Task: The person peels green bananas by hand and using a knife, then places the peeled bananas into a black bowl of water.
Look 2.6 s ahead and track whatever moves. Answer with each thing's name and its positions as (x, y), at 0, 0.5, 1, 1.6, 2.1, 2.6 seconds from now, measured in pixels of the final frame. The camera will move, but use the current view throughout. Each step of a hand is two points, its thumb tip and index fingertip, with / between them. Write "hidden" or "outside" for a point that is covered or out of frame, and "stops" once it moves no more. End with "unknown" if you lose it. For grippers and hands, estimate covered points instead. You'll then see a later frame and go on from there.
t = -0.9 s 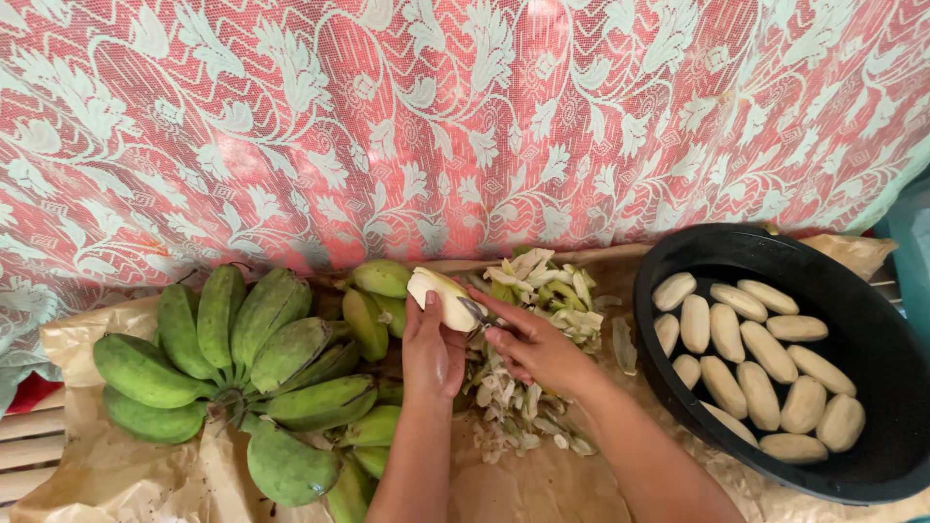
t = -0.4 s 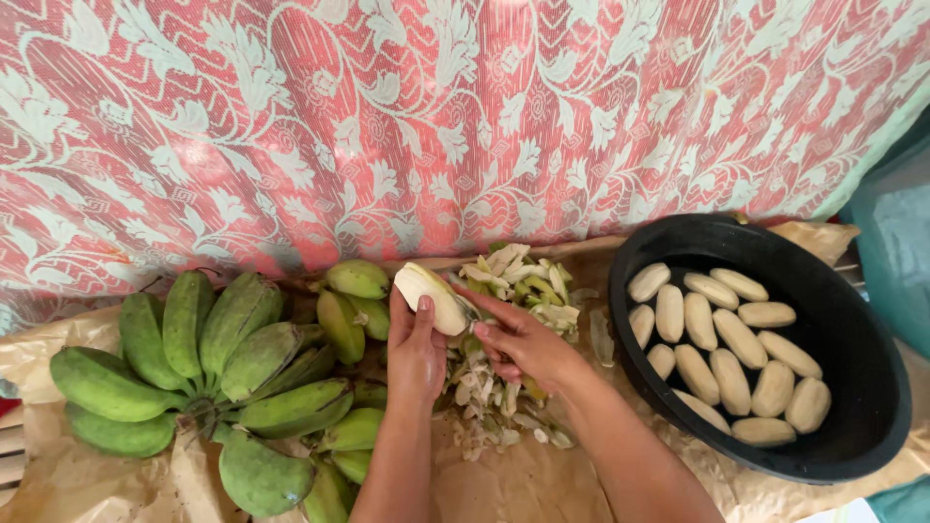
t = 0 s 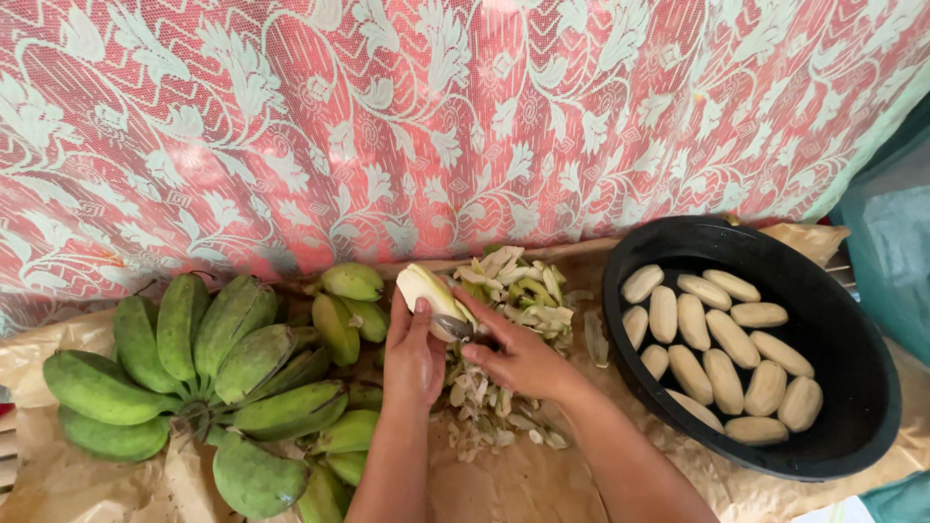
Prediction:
pale peeled banana: (432, 301) (434, 310) (436, 308) (460, 323) (440, 312) (437, 311)
small knife with yellow handle: (477, 337) (521, 333) (471, 349) (492, 329) (474, 349) (466, 349)
left hand: (421, 302)/(413, 273) (420, 309)/(423, 278) (413, 303)/(425, 278) (444, 315)/(451, 289) (417, 303)/(433, 282) (416, 304)/(432, 281)
right hand: (463, 353)/(457, 290) (510, 304)/(497, 277) (458, 370)/(460, 292) (477, 338)/(477, 279) (468, 371)/(471, 287) (461, 373)/(453, 304)

